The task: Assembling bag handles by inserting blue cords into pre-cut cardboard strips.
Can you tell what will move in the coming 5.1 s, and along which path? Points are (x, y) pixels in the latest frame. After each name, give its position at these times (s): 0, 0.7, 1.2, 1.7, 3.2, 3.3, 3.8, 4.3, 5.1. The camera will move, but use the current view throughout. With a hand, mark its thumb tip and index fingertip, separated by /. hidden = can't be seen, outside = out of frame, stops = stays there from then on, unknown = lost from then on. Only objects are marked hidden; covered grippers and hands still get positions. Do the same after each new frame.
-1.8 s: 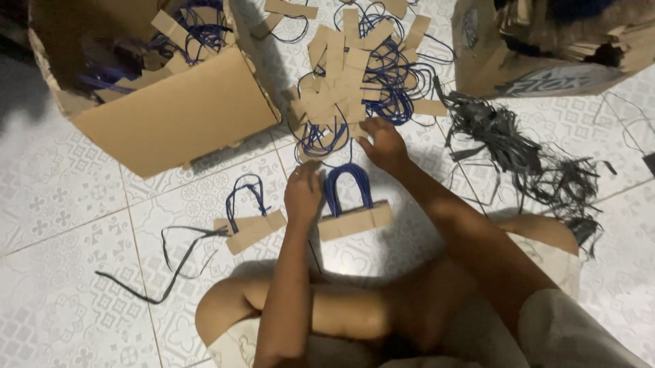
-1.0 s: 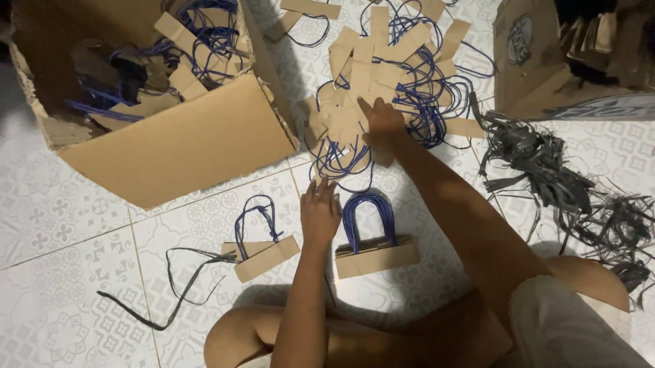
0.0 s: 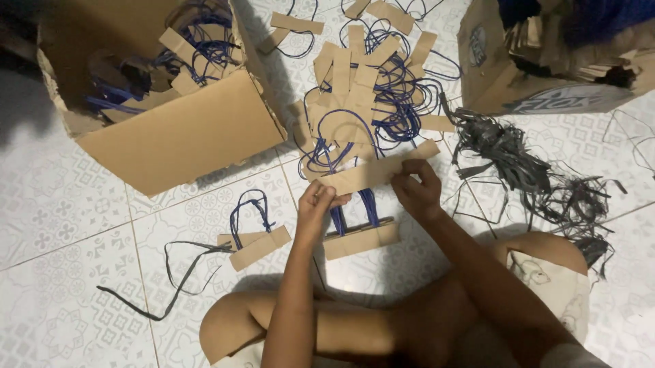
cardboard strip handle with blue cord: (356, 178) (355, 237) (355, 233) (356, 235) (352, 238) (352, 238) (353, 236) (353, 230) (361, 238)
left hand: (330, 191)/(331, 180) (329, 238)/(323, 241) (331, 240)/(331, 240) (344, 241)/(338, 243) (328, 246)/(323, 237) (328, 248)/(322, 237) (376, 253)/(363, 217) (370, 247)/(360, 214) (356, 228)/(323, 208)
right hand: (395, 170)/(396, 183) (378, 235)/(377, 230) (384, 221)/(379, 218) (372, 229)/(372, 220) (378, 231)/(373, 225) (378, 231)/(373, 225) (377, 231)/(372, 226) (380, 231)/(379, 206) (399, 199)/(405, 197)

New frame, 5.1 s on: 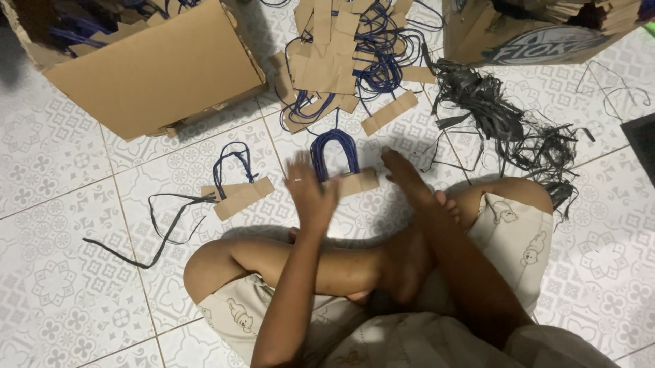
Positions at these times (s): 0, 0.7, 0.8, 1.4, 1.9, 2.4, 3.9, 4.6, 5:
cardboard strip handle with blue cord: (389, 112) (389, 112) (389, 112) (391, 115) (375, 127) (346, 181) (344, 200) (342, 182) (340, 185)
left hand: (343, 175)/(311, 157) (298, 162)/(298, 175) (296, 165)/(295, 176) (310, 153)/(306, 144) (329, 162)/(322, 148) (315, 176)/(319, 174) (301, 170)/(300, 165) (311, 174)/(307, 169) (316, 190)/(313, 183)
right hand: (385, 146)/(391, 150) (365, 146)/(372, 163) (369, 148)/(376, 160) (400, 109)/(425, 96) (404, 125)/(406, 122) (371, 166)/(370, 166) (367, 175)/(367, 174) (371, 174)/(369, 165) (366, 183)/(361, 175)

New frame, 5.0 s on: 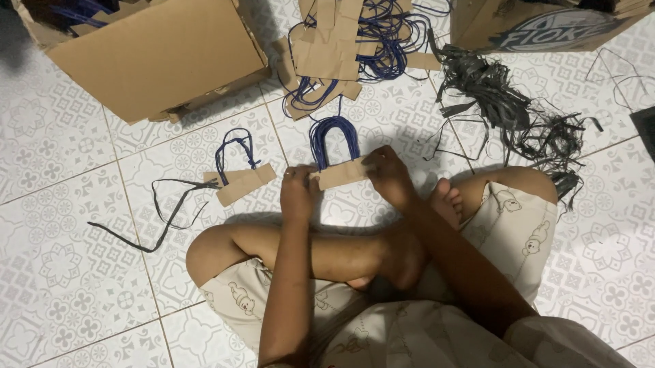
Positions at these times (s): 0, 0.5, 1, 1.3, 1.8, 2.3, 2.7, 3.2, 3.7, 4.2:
left hand: (318, 180)/(315, 172) (354, 186)/(341, 155) (355, 188)/(346, 156) (365, 182)/(346, 154) (344, 168)/(335, 158) (324, 168)/(320, 157) (333, 179)/(316, 174) (360, 187)/(351, 154) (363, 188)/(350, 154) (373, 191)/(347, 146)
right hand: (370, 173)/(364, 165) (362, 186)/(357, 155) (365, 183)/(361, 159) (364, 181)/(361, 162) (349, 187)/(362, 145) (356, 176)/(358, 163) (365, 168)/(363, 161) (368, 179)/(363, 160) (366, 183)/(362, 167) (366, 156)/(369, 144)

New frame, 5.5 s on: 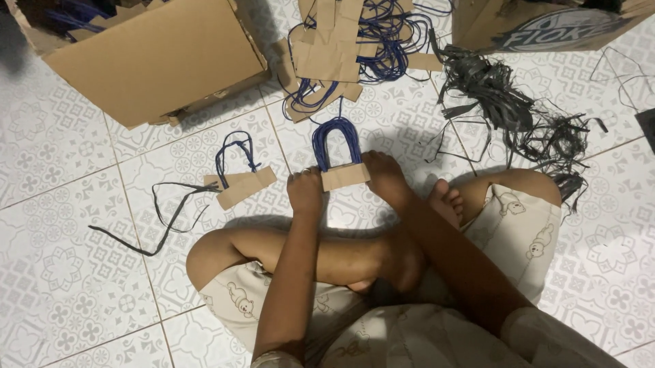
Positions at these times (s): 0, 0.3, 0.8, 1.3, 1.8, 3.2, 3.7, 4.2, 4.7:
small bunch of cardboard handles with blue cords: (326, 64) (326, 64) (326, 64) (326, 64) (326, 64) (330, 82) (334, 157) (329, 176) (328, 174)
left hand: (312, 177)/(313, 174) (349, 201)/(313, 158) (299, 155)/(301, 169) (304, 154)/(292, 161) (317, 140)/(314, 131) (330, 141)/(318, 118) (335, 187)/(323, 153) (349, 198)/(331, 160) (357, 190)/(343, 158)
right hand: (369, 180)/(362, 157) (350, 187)/(364, 143) (373, 137)/(373, 154) (376, 132)/(387, 136) (353, 87)/(356, 69) (355, 83)/(356, 84) (344, 163)/(352, 151) (337, 194)/(341, 177) (342, 183)/(342, 170)

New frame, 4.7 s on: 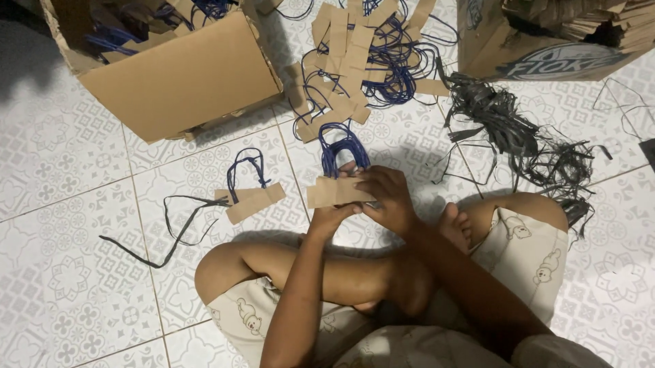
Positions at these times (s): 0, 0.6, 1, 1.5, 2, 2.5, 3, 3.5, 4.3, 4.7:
small bunch of cardboard handles with blue cords: (341, 191) (344, 190) (349, 189) (356, 188) (359, 188) (361, 182) (358, 187) (369, 206) (347, 198) (348, 197)
left hand: (368, 208)/(354, 177) (293, 182)/(343, 167) (308, 177)/(345, 165) (317, 179)/(347, 161) (323, 184)/(344, 163) (319, 181)/(341, 167) (323, 184)/(339, 163) (346, 190)/(351, 172) (318, 188)/(324, 168) (323, 187)/(327, 168)
right hand: (353, 201)/(354, 188) (347, 203)/(348, 187) (349, 201)/(349, 188) (351, 201)/(356, 187) (354, 200)/(361, 179) (361, 193)/(368, 172) (350, 199)/(350, 183) (403, 162)/(385, 156) (374, 139)/(367, 137) (361, 141)/(357, 126)

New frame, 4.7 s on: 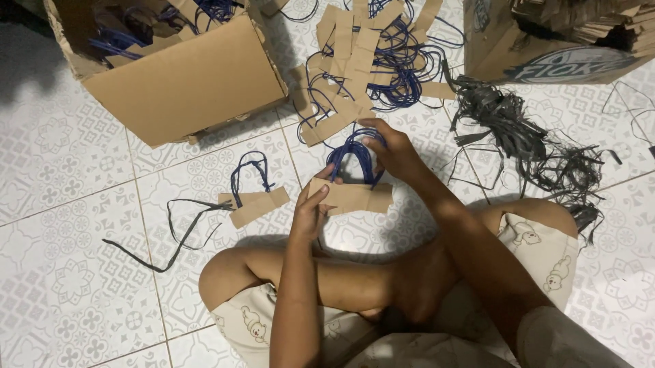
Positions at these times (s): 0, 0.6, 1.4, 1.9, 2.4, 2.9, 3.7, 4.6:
small bunch of cardboard handles with blue cords: (351, 197) (353, 198) (353, 191) (349, 186) (341, 180) (341, 181) (352, 194) (352, 195)
left hand: (325, 187)/(330, 168) (325, 186)/(331, 167) (319, 183)/(322, 160) (316, 181)/(316, 159) (311, 178)/(311, 160) (310, 178)/(317, 169) (341, 191)/(327, 194) (374, 209)/(357, 175)
right hand: (364, 141)/(360, 125) (357, 138)/(353, 126) (382, 152)/(371, 146) (381, 147)/(376, 145) (360, 198)/(362, 158) (363, 189)/(363, 161) (371, 203)/(370, 182) (373, 205)/(374, 174)

